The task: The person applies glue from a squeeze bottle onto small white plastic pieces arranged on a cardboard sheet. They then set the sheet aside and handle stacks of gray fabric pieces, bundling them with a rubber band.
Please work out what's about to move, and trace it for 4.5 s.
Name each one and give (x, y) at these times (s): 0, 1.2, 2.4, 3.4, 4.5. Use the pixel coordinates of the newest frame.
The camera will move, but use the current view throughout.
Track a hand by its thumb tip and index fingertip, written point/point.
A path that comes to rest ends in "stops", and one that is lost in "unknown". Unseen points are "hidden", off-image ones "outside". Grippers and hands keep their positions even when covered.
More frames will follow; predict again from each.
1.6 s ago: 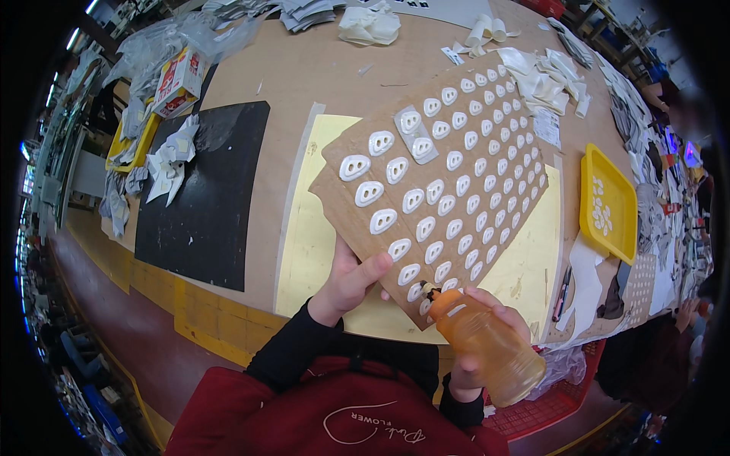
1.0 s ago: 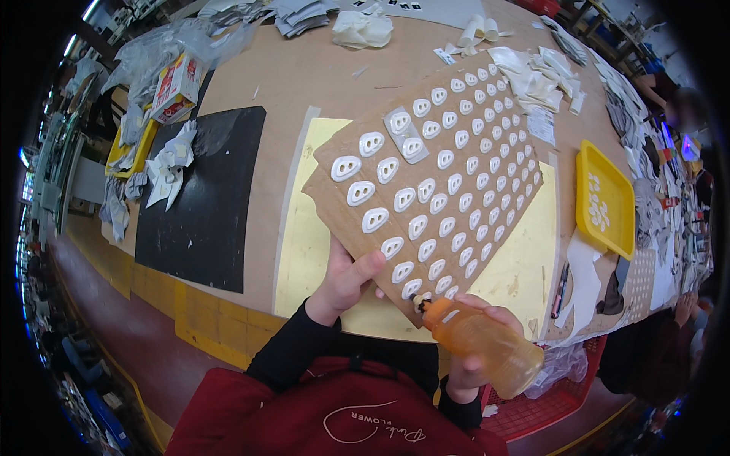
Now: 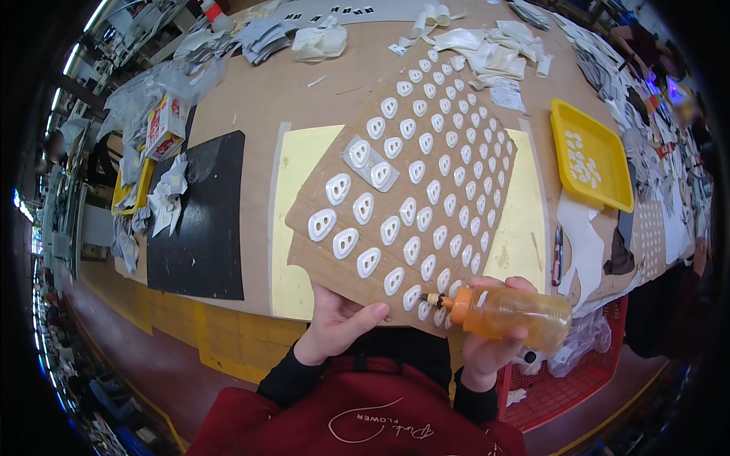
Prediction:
orange glue squeeze bottle: (508, 315) (493, 373) (508, 341) (505, 329) (506, 339)
left hand: (378, 311)/(342, 249) (398, 331)/(399, 289) (392, 322)/(391, 288) (395, 323)/(395, 286) (401, 326)/(405, 294)
right hand: (524, 336)/(510, 277) (440, 407)/(496, 333) (476, 357)/(515, 301) (505, 369)/(511, 291) (492, 384)/(517, 290)

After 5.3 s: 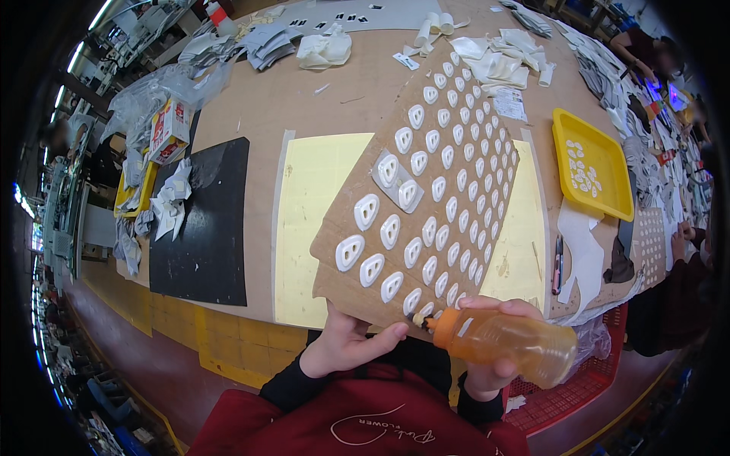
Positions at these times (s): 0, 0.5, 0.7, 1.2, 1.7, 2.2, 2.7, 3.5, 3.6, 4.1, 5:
orange glue squeeze bottle: (504, 342) (549, 309) (532, 313) (528, 303) (534, 315) (513, 322) (499, 328) (481, 372) (481, 375) (494, 344) (500, 311)
left hand: (400, 333)/(402, 298) (395, 338)/(395, 291) (396, 340)/(396, 294) (396, 338)/(397, 294) (395, 335)/(395, 294) (401, 335)/(402, 293) (402, 335)/(404, 298) (406, 337)/(409, 315) (406, 339)/(410, 314) (403, 340)/(410, 306) (404, 335)/(408, 303)
right hand: (502, 382)/(508, 301) (574, 296)/(543, 273) (566, 293)/(525, 276) (562, 289)/(522, 268) (576, 309)/(526, 287) (524, 347)/(522, 272) (502, 371)/(508, 287) (429, 413)/(486, 338) (428, 414)/(486, 339) (467, 394)/(503, 298) (516, 339)/(508, 258)

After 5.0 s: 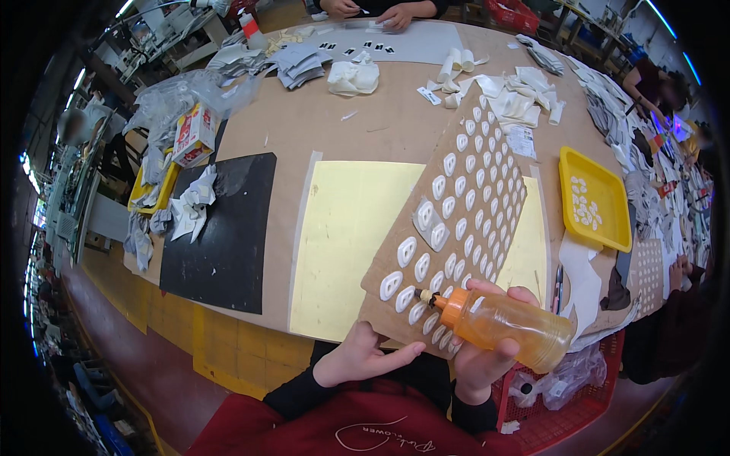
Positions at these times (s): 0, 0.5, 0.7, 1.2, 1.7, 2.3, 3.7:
orange glue squeeze bottle: (506, 325) (494, 360) (490, 369) (498, 348) (503, 345) (490, 365) (509, 322)
right hand: (520, 347)/(514, 281) (473, 398)/(508, 320) (457, 409)/(497, 330) (472, 393)/(507, 305) (480, 386)/(519, 309) (452, 410)/(500, 323) (526, 340)/(512, 274)

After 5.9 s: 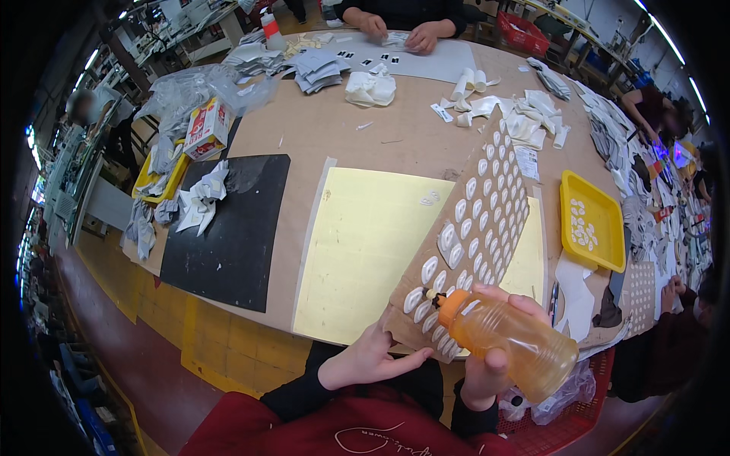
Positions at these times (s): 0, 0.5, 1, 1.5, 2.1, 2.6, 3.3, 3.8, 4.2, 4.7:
cardboard sheet with white plastic pieces: (470, 235) (447, 227) (391, 205) (386, 161) (432, 162) (611, 244) (558, 401) (544, 397) (549, 393) (549, 393)
orange glue squeeze bottle: (509, 339) (548, 310) (534, 295) (537, 304) (537, 304) (537, 304) (537, 304) (537, 304) (537, 304) (617, 335)
left hand: (425, 357)/(428, 331) (393, 307)/(384, 268) (323, 247)/(320, 216) (280, 243)/(278, 199) (287, 249)/(337, 214) (359, 229)/(385, 169) (391, 238)/(388, 209) (394, 243)/(395, 217) (489, 383)/(577, 434) (522, 387)/outside
right hand: (479, 374)/(520, 295) (576, 309)/(541, 277) (543, 295)/(520, 271) (531, 323)/(507, 295) (491, 332)/(496, 269) (626, 349)/(634, 324) (540, 425)/(544, 422) (546, 422)/(545, 423) (547, 340)/(580, 319) (610, 331)/(628, 327)

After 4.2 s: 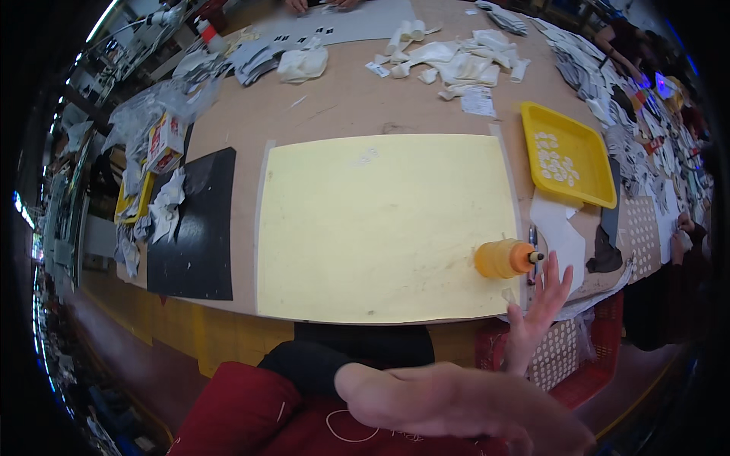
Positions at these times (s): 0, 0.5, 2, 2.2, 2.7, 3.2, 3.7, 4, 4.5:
orange glue squeeze bottle: (503, 259) (615, 279) hidden hidden (602, 273) stops
thread snips: (533, 253) (533, 253) (533, 253) (533, 253) (531, 251) (507, 260) hidden hidden hidden
left hand: (349, 370)/outside (406, 379)/outside (188, 196)/(158, 184) (181, 203)/(166, 195) (173, 206)/(152, 195) (307, 230)/(298, 199) (150, 207)/(136, 206) (133, 208)/(136, 206) (132, 219)/(130, 219)
right hand: (523, 297)/(563, 267) (606, 275)/(628, 269) (366, 267)/(366, 239) (355, 268)/(352, 242) (521, 255)/(532, 242) (518, 252)/(510, 245) unknown

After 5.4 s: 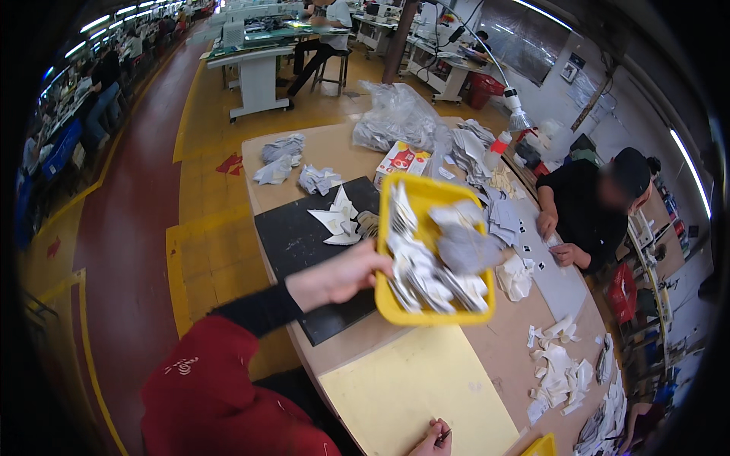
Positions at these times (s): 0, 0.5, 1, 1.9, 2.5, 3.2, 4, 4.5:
thread snips: hidden (433, 435) (427, 435) (449, 440) hidden hidden hidden hidden
yellow tray of fabric bundles: (436, 250) (456, 304) stops
stack of white fabric pieces: (340, 209) (340, 209) (341, 207) (467, 399) stops
left hand: (390, 269)/(399, 252) (434, 336)/(430, 316) (340, 211)/(338, 200) (460, 387)/(469, 380) (447, 388)/(464, 381) (450, 391)/(466, 379) (447, 392)/(458, 386) (447, 393)/(458, 387)

